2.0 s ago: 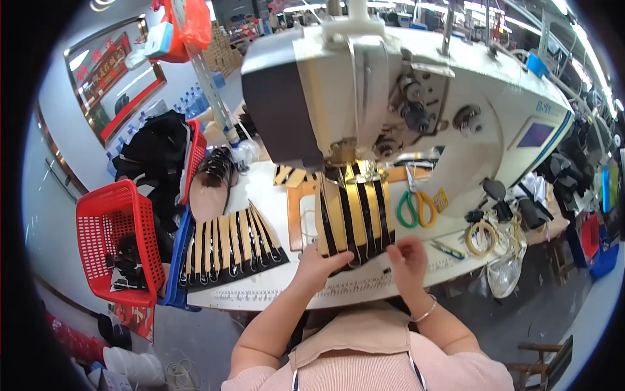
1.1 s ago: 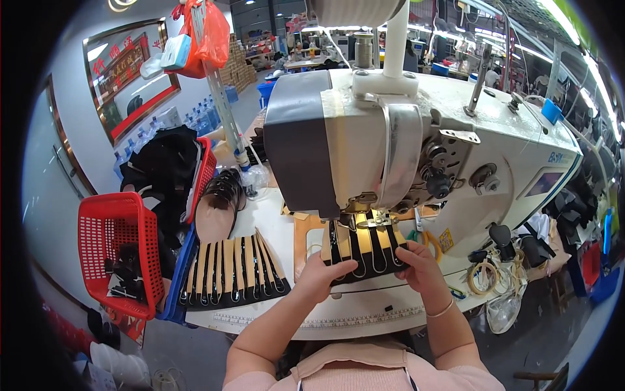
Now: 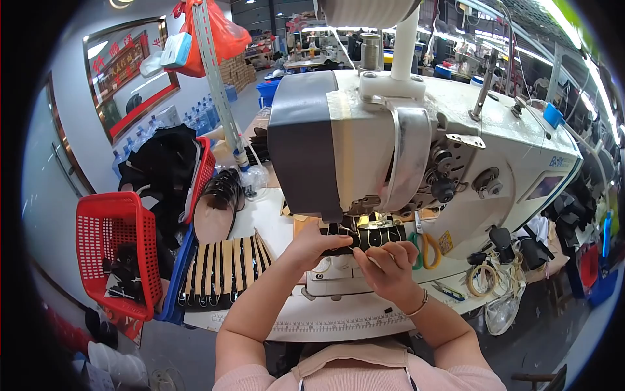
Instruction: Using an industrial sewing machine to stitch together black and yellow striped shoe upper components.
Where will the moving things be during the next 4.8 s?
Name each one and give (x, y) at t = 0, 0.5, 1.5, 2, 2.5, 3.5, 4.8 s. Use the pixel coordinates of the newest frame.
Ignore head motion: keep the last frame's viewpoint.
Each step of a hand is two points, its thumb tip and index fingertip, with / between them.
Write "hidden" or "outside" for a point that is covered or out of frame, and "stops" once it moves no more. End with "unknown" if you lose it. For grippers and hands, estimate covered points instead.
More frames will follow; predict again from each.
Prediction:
black and yellow wide-striped shoe upper: (365, 235) (352, 230) (307, 226) (321, 246) (316, 256) (347, 266) (354, 263)
left hand: (350, 239)/(350, 227) (344, 224)/(346, 215) (345, 230)/(336, 227) (332, 217)/(325, 216) (350, 228)/(353, 210) (348, 237)/(345, 232) (346, 238)/(344, 234)
right hand: (365, 261)/(360, 255) (358, 248)/(357, 238) (363, 245)/(361, 236) (372, 250)/(367, 245) (368, 254)/(358, 241) (369, 254)/(369, 245) (401, 221)/(411, 215)

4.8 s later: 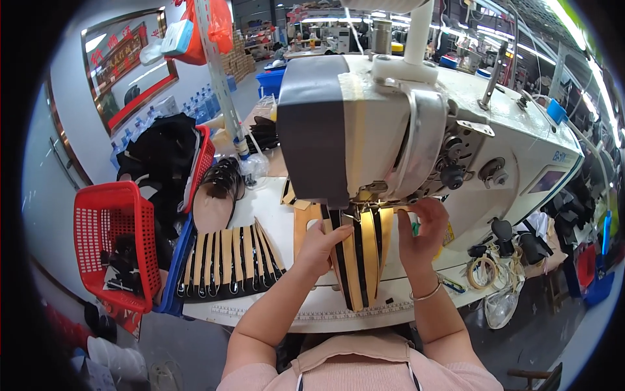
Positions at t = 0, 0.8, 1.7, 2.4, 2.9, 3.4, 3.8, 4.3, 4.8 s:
black and yellow wide-striped shoe upper: (357, 252) (359, 256) (357, 230) (331, 217) (327, 217) (314, 269) (364, 277) (393, 277) (385, 271)
left hand: (350, 227)/(347, 224) (355, 282)/(348, 268) (346, 233)/(342, 222) (338, 202)/(334, 184) (330, 198)/(330, 188) (324, 249)/(323, 236) (350, 249)/(355, 241) (358, 227)/(358, 232) (363, 222)/(356, 231)
right hand: (406, 211)/(416, 205) (397, 280)/(391, 283) (397, 239)/(391, 230) (397, 221)/(393, 220) (347, 265)/(341, 259) (363, 254)/(360, 253) (385, 249)/(384, 238) (414, 241)/(409, 224) (407, 219)/(398, 216)

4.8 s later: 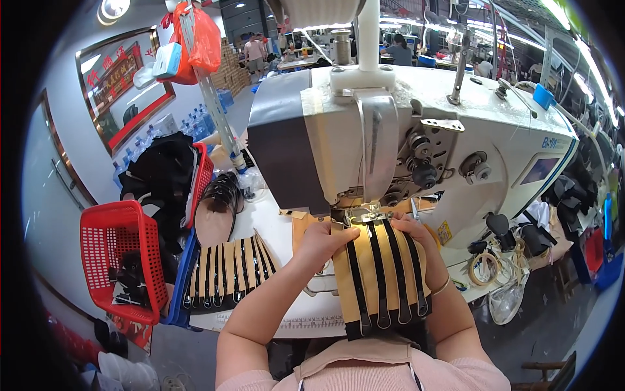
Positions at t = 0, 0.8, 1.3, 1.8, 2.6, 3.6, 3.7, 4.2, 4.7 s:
black and yellow wide-striped shoe upper: (381, 274) (383, 266) (379, 262) (378, 255) (378, 243) (373, 233) (373, 233) (368, 225) (366, 222)
left hand: (356, 227)/(350, 236) (354, 240)/(358, 243) (359, 272)/(357, 265) (356, 272)/(356, 262) (355, 274)/(355, 263) (352, 253)/(353, 249) (353, 249)/(354, 247) (346, 231)/(345, 232) (340, 224)/(343, 221)
right hand: (399, 221)/(390, 220) (409, 267)/(403, 258) (408, 287)/(400, 277) (408, 275)/(401, 267) (405, 265)/(385, 271) (399, 258)/(387, 249) (399, 254)/(386, 245) (387, 246)/(376, 234) (368, 244)/(359, 236)

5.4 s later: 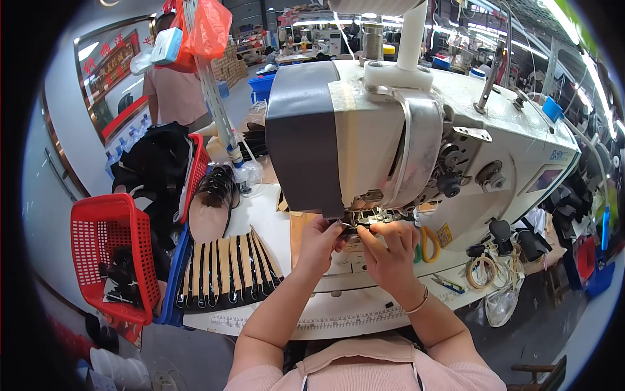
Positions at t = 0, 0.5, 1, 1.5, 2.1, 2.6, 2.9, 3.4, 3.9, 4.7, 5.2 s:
black and yellow wide-striped shoe upper: (363, 227) (358, 227) (362, 221) (367, 217) (364, 216) (351, 225) (342, 231) (336, 228) (310, 236) (306, 267) (327, 275)
left hand: (339, 222)/(341, 221) (339, 218)/(342, 217) (348, 217)/(350, 219) (354, 217)/(355, 218) (316, 212)/(311, 182) (339, 216)/(342, 219) (337, 222)/(340, 227) (329, 212)/(334, 222) (337, 225)/(340, 231) (325, 262)/(333, 267) (315, 274)/(328, 266)
right hand: (369, 242)/(363, 231) (358, 252)/(365, 234) (360, 259)/(373, 237) (362, 258)/(376, 236) (361, 259)/(378, 235) (367, 257)/(367, 238) (363, 254)/(360, 235) (364, 250)/(364, 233) (366, 243)/(362, 235) (371, 240)/(372, 236) (343, 249)/(337, 251)

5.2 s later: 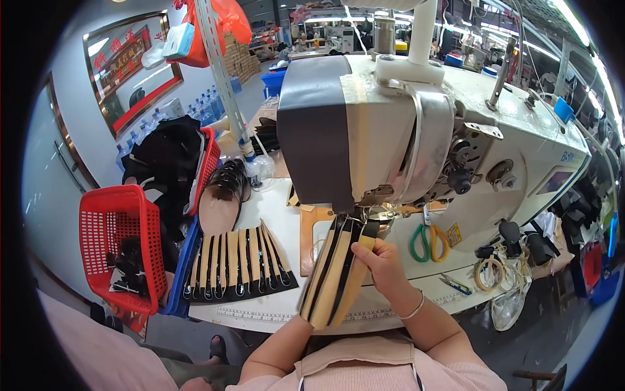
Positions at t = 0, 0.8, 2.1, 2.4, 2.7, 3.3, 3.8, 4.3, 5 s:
black and yellow wide-striped shoe upper: (338, 270) (339, 265) (343, 251) (342, 247) (342, 238) (338, 225) (326, 216) (342, 182) (327, 180)
left hand: (327, 268)/(340, 261) (332, 271)/(328, 254) (334, 267)/(326, 241) (336, 275)/(326, 249) (333, 257)/(325, 232) (331, 228)/(322, 208) (331, 208)/(324, 189) (340, 184)/(340, 176) (273, 218)/(279, 209)
right hand: (356, 244)/(350, 246) (374, 240)/(368, 245) (372, 253)/(366, 254) (373, 269)/(367, 270) (370, 255)/(366, 257) (369, 241)/(365, 244) (373, 251)/(368, 253) (384, 297)/(384, 294) (351, 308)/(350, 298)

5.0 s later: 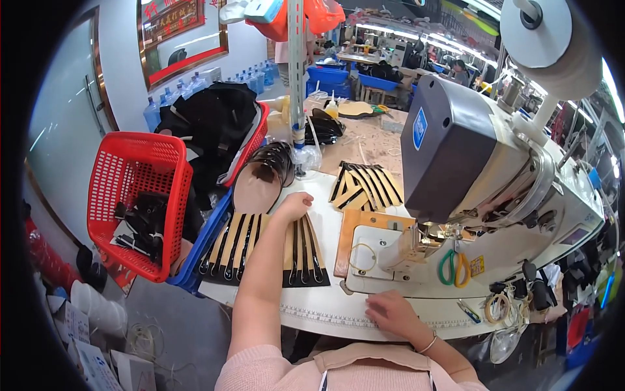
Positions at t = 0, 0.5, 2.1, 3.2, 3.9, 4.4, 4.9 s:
fan-shaped black and yellow striped shoe upper: (264, 248) (323, 263) (381, 281) (383, 283) (389, 267) (390, 253) (389, 239)
left hand: (304, 208)/(311, 201) (354, 231)/(362, 220) (413, 238)/(412, 226) (383, 333)/(406, 316) (388, 318)/(408, 306) (389, 292)/(411, 277) (391, 264)/(414, 247)
right hand: (369, 314)/(370, 304) (367, 268)/(372, 252) (417, 247)/(410, 250) (400, 327)/(394, 332) (406, 313)/(396, 317) (410, 285)/(400, 291) (417, 254)/(405, 262)

